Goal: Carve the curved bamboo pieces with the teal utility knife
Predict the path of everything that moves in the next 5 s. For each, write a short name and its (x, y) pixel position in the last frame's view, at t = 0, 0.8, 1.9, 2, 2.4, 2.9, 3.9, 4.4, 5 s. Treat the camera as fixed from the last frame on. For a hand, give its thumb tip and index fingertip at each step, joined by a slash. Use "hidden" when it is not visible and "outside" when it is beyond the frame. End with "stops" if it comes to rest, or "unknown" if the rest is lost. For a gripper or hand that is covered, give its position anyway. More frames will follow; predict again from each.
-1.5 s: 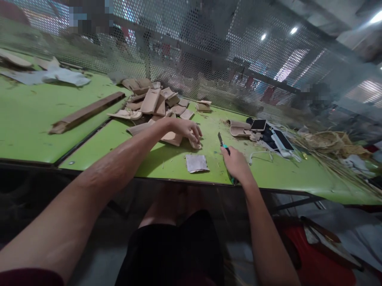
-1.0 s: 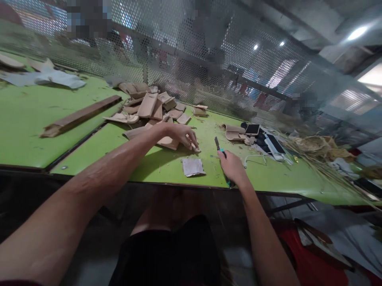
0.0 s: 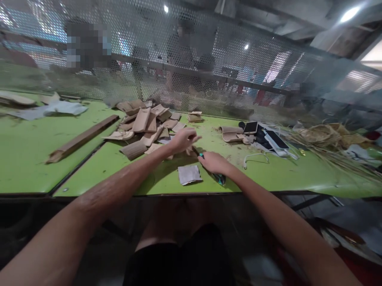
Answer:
left hand: (200, 137)/(191, 142) (202, 138)/(196, 146) (208, 135)/(196, 143) stops
right hand: (199, 157)/(203, 163) (203, 160)/(205, 165) (203, 162)/(201, 164) (204, 164)/(202, 165) (200, 159)/(203, 164) (198, 159)/(202, 163) (197, 159)/(200, 162) (203, 163)/(198, 163) (202, 163)/(197, 164)

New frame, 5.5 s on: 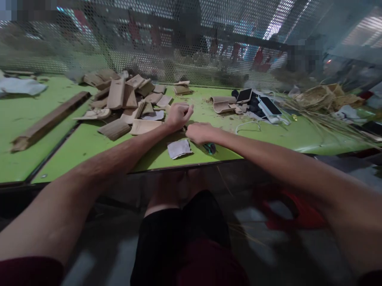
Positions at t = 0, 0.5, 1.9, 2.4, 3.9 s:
teal utility knife: (193, 134) (193, 133) (190, 122) (191, 122) (198, 131)
right hand: (195, 137)/(190, 138) (186, 132)/(190, 136) (185, 126)/(181, 119) (187, 124)/(182, 118) (194, 135)/(196, 135)

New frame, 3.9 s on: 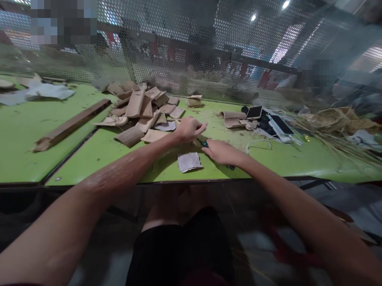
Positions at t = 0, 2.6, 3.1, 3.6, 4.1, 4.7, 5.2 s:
teal utility knife: (208, 146) (206, 144) (204, 154) (205, 153) (206, 153) (209, 150) (206, 153)

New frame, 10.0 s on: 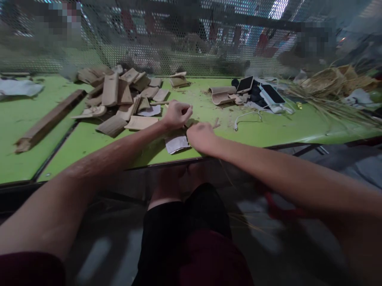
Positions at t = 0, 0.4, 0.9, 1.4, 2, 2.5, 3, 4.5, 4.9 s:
teal utility knife: (192, 134) (201, 130) (198, 129) (194, 133) (195, 135) (195, 136) hidden (199, 120) (199, 120)
small curved bamboo piece: hidden (189, 124) (186, 124) hidden hidden hidden (182, 127) (178, 118) (179, 119)
left hand: (193, 110)/(179, 116) (192, 113)/(180, 118) (192, 109)/(179, 115) (198, 107)/(184, 110) (195, 108)/(183, 113) (197, 109)/(183, 113) (187, 113)/(176, 120) (180, 110)/(176, 114) (182, 110)/(178, 115)
right hand: (195, 135)/(192, 134) (201, 135)/(200, 137) (198, 133)/(199, 134) (196, 138)/(191, 136) stops

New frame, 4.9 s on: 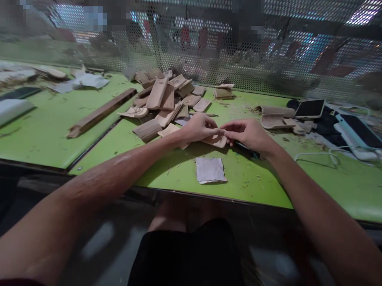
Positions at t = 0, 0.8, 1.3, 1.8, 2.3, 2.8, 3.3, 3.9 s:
teal utility knife: (244, 149) (246, 149) (241, 140) (241, 160) (260, 202) (256, 199) (259, 198) (262, 196)
small curved bamboo piece: (217, 140) (222, 136) (216, 141) (229, 155) (248, 185) (253, 187) (252, 185) (246, 185)
left hand: (224, 131)/(216, 134) (222, 143)/(225, 142) (216, 143)/(219, 146) (229, 157)/(234, 162) (243, 185)/(251, 200) (259, 184)/(258, 184) (258, 184)/(259, 185) (241, 192)/(244, 190)
right hand: (219, 134)/(220, 133) (226, 132)/(230, 132) (238, 149)/(240, 145) (248, 175)/(240, 163) (273, 224)/(257, 207) (267, 217)/(257, 206) unknown

